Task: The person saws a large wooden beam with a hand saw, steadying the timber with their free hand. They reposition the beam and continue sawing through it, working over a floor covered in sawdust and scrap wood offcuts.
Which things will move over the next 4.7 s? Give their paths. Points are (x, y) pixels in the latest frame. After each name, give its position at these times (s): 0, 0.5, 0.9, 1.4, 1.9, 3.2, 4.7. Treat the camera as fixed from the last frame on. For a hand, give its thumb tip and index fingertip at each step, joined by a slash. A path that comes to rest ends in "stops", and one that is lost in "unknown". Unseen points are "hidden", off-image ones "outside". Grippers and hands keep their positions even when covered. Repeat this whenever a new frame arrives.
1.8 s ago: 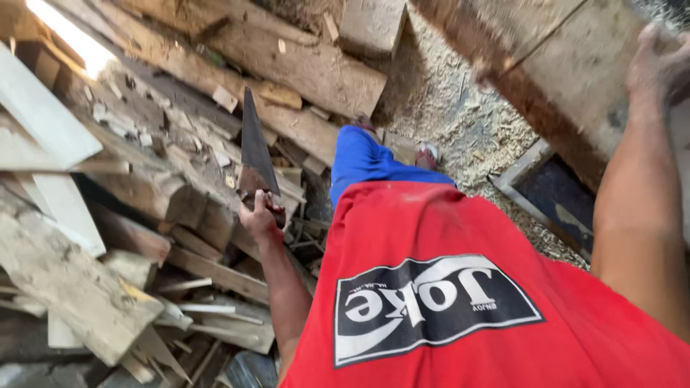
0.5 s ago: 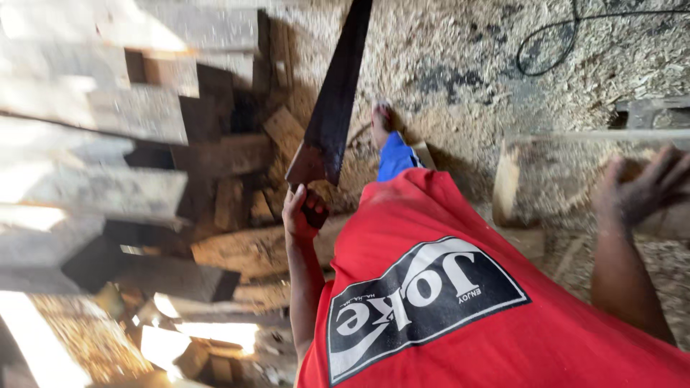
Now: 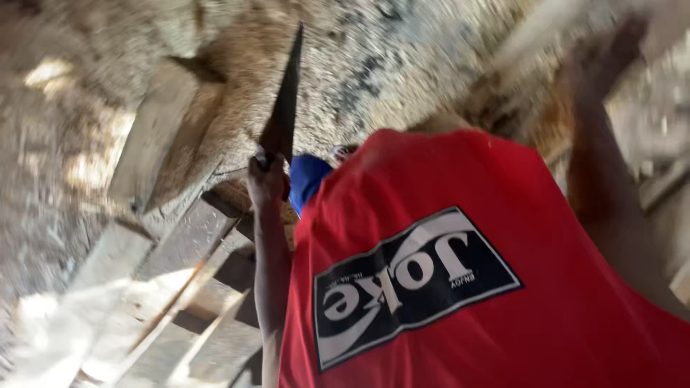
hand saw with wooden handle: (282, 110) (349, 31) outside outside outside (552, 51) (565, 48)
left hand: (282, 153)/(275, 161) (319, 67)/(310, 58) outside outside outside (506, 34)/(511, 35) (531, 21)/(525, 25)
right hand: (572, 45)/(633, 12) (503, 140)/(548, 138) (512, 137)/(558, 153) (502, 127)/(546, 162) (486, 126)/(540, 175) (474, 126)/(517, 166) (463, 116)/(516, 167)

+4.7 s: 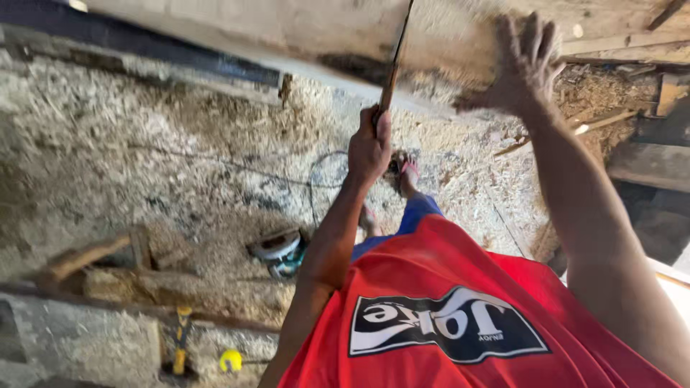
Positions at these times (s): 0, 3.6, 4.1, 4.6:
hand saw with wooden handle: (395, 59) (398, 56) (391, 64) (372, 130)
left hand: (389, 111)/(382, 105) (389, 118)/(379, 111) (385, 121)/(375, 115) (360, 209)/(351, 189)

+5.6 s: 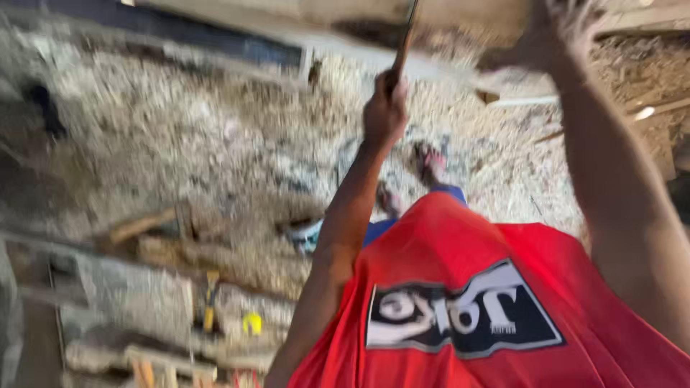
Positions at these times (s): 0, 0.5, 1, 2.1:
hand saw with wooden handle: (408, 30) (388, 108) (402, 91) (417, 32)
left hand: (391, 100)/(387, 92) (374, 178)/(377, 164) (397, 164)/(385, 145) (421, 80)/(408, 67)

